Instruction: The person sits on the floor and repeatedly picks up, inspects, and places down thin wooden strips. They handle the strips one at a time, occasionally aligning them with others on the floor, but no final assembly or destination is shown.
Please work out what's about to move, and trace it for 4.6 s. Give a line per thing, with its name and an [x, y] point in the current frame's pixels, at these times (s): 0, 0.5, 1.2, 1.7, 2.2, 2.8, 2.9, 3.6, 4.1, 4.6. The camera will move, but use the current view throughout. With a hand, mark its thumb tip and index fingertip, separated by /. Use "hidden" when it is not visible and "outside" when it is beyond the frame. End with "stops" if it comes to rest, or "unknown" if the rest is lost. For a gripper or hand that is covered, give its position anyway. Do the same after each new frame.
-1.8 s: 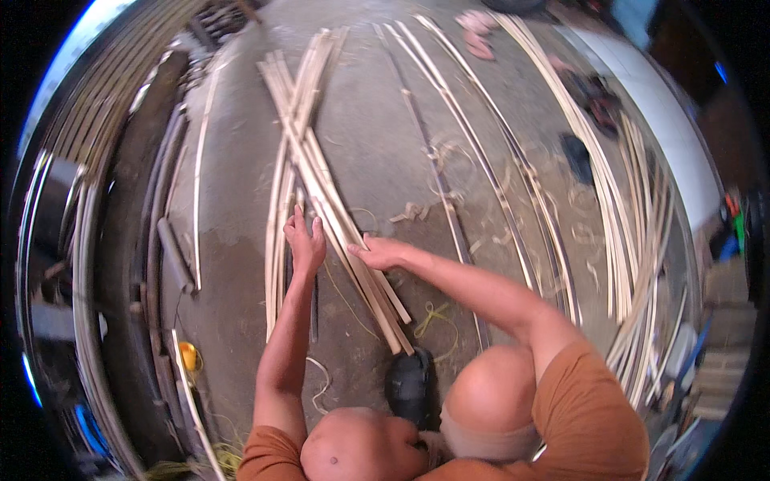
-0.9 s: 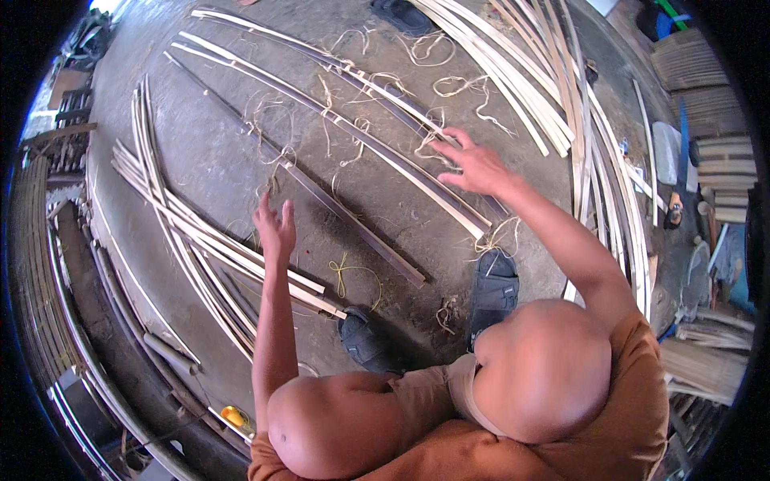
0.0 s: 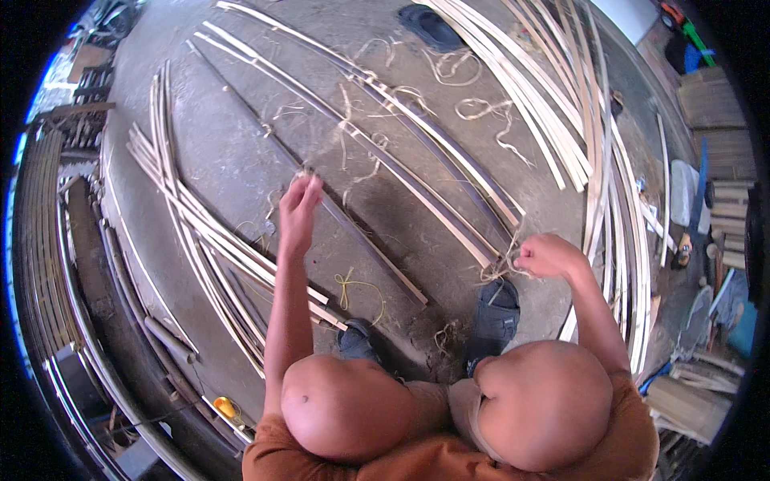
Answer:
dark and pale bamboo strip bundle: [359, 136] [359, 136] [359, 136] [359, 136] [359, 136] [367, 153] [370, 153] [318, 164] [283, 189] [285, 201]
bamboo fiber tie: [306, 176] [418, 330] [417, 333] [417, 333] [417, 333] [417, 333] [417, 333] [417, 333] hidden hidden
left hand: [317, 191]/[319, 191] [388, 356]/[393, 336] [378, 305]/[371, 305] [382, 298]/[377, 295] [388, 300]/[382, 293] [391, 291]/[384, 280] [388, 282]/[381, 272] [373, 254]/[375, 254] [323, 238]/[328, 237] [338, 278]/[338, 271]
right hand: [522, 261]/[530, 262] [518, 183]/[523, 164] [505, 240]/[514, 232] [495, 251]/[505, 241] [507, 201]/[512, 194] [477, 255]/[484, 238] [475, 257]/[483, 237] [422, 269]/[422, 267] [386, 319]/[396, 315] [285, 212]/[303, 218]

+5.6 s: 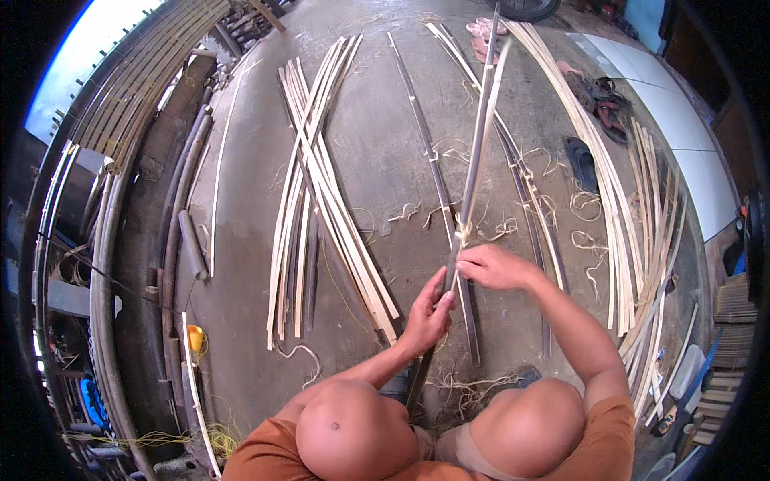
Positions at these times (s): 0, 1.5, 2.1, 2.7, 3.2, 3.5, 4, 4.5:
dark bamboo strip bundle: [440, 186] [440, 186] [440, 186] [440, 186] [440, 186] [440, 186] [440, 186] [455, 217]
dark and pale bamboo strip bundle: [466, 222] [424, 204] [357, 199] [365, 198] [292, 155] hidden hidden hidden
pale and dark tied bamboo bundle: [531, 183] [531, 183] [531, 183] [531, 183] [531, 183] [531, 183] [554, 224] [542, 227]
dark bamboo strip: hidden [335, 179] [292, 194] [292, 194] hidden hidden hidden hidden
left hand: [452, 295]/[444, 271] [343, 223]/[344, 220] [341, 232]/[348, 243] [375, 226]/[362, 221] [286, 217]/[277, 206] [339, 237]/[324, 209] [454, 288]/[438, 277] [468, 290]/[460, 281]
right hand: [471, 249]/[479, 256] [445, 324]/[449, 331] [387, 284]/[393, 295] [398, 298]/[402, 304] [468, 325]/[466, 329] [529, 330]/[528, 332] [570, 320]/[575, 313] [556, 321]/[557, 324]

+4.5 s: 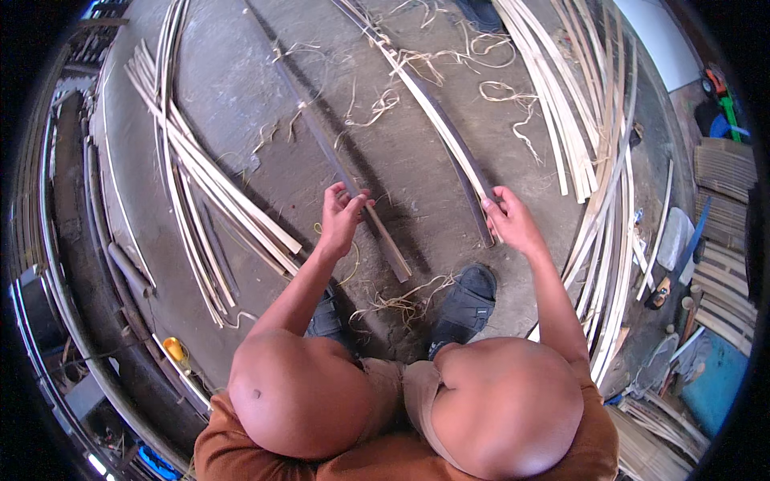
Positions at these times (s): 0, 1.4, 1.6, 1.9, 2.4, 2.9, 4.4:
dark bamboo strip bundle: [310, 120] [244, 133] [245, 137] [222, 153] [191, 159] [151, 196] [92, 194]
dark tied bamboo strip bundle: [443, 142] [326, 70] [293, 98] [252, 128] [191, 147] [80, 246] [80, 246]
pale and dark tied bamboo bundle: [415, 91] [321, 87] stops
left hand: [361, 193]/[351, 185] [345, 195]/[344, 194] [357, 207]/[356, 204] [354, 212]/[357, 210] [348, 215]/[352, 214] [339, 218]/[340, 213] [299, 220]/[269, 189]
right hand: [484, 201]/[489, 202] [431, 229]/[439, 202] [409, 244]/[410, 222] [387, 246]/[387, 227] [383, 259]/[383, 239] [355, 272]/[362, 262] [234, 87]/[239, 93]

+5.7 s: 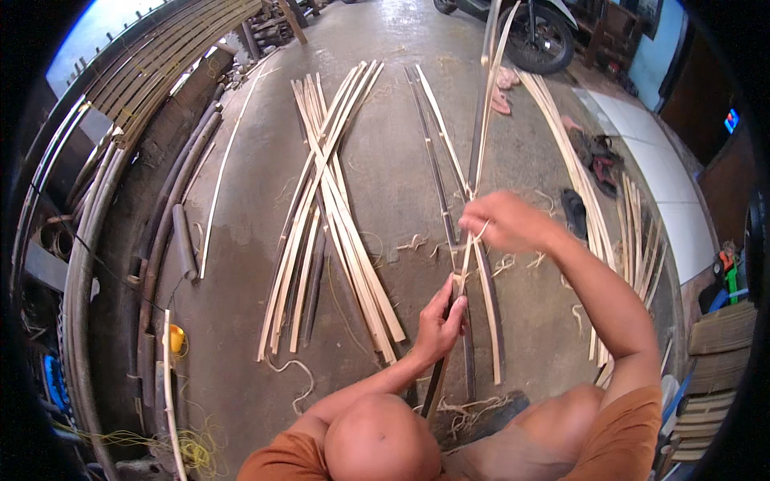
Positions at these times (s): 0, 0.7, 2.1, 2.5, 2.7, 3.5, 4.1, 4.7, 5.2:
dark bamboo strip bundle: [469, 222] [452, 209] [405, 212] [393, 219] [397, 217] [382, 213] [378, 236] stops
dark tied bamboo strip bundle: [448, 222] [448, 222] [448, 222] [448, 222] [448, 222] [448, 222] [448, 222] [517, 254] [516, 254]
left hand: [463, 303]/[454, 277] [456, 270]/[444, 247] [361, 240]/[367, 248] [404, 263]/[407, 265] [356, 257]/[351, 255] [277, 289]/[264, 279] [407, 289]/[405, 284] [466, 326]/[450, 320] [444, 277]/[435, 273]
right hand: [475, 208]/[486, 213] [491, 267]/[499, 252] [431, 284]/[428, 301] [408, 293]/[410, 305] [412, 297]/[420, 309] [391, 292]/[398, 300] [460, 286]/[463, 284] [478, 362]/[480, 361] [461, 383]/[464, 376]

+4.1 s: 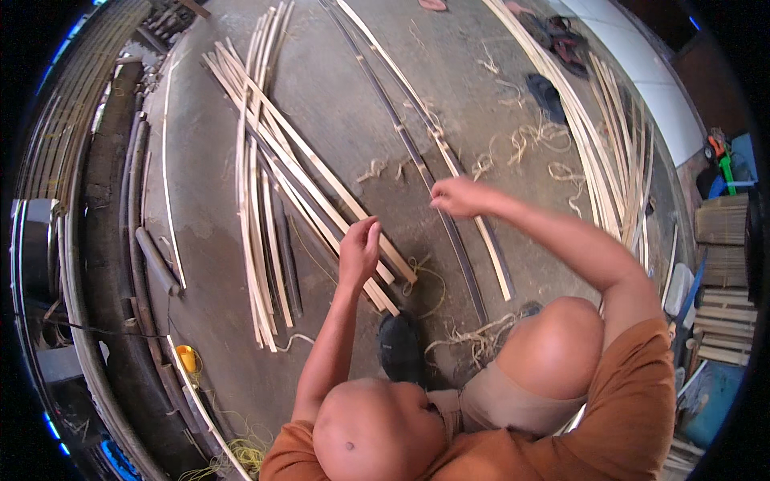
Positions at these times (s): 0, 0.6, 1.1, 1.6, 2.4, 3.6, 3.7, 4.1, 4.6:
dark tied bamboo strip bundle: [419, 162] [419, 166] [425, 173] [479, 179] [455, 144] [463, 124] [472, 139] [484, 152] [480, 149]
left hand: [375, 226]/[372, 221] [454, 245]/[434, 243] [412, 201]/[402, 198] [442, 166]/[442, 167] [442, 187]/[443, 188] [449, 179]/[453, 172] [447, 178]/[442, 164] [473, 180]/[473, 168] [463, 168]/[467, 147]
right hand: [433, 206]/[436, 202] [477, 281]/[480, 280] [466, 310]/[467, 301] [540, 321]/[544, 314] [572, 292]/[576, 287] [566, 302]/[570, 300] [569, 313]/[573, 310] [581, 333]/[584, 332] [598, 325]/[607, 321]

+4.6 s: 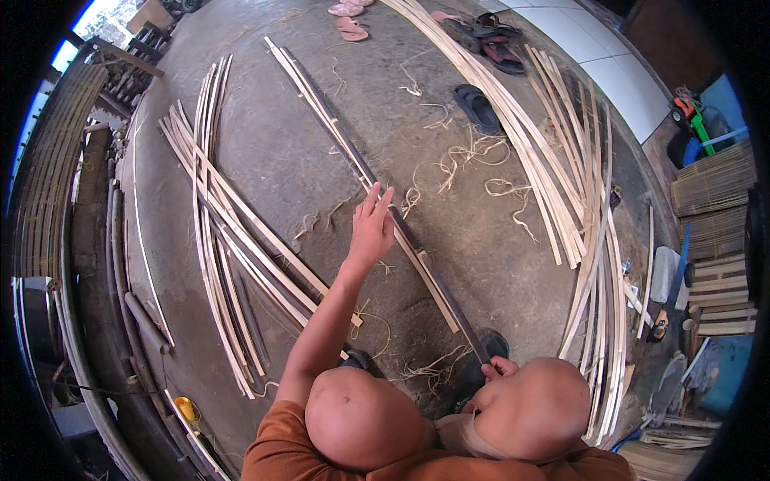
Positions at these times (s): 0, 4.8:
dark tied bamboo strip bundle: [383, 198] [337, 205]
left hand: [387, 211]/[387, 190] [338, 221]/[337, 212]

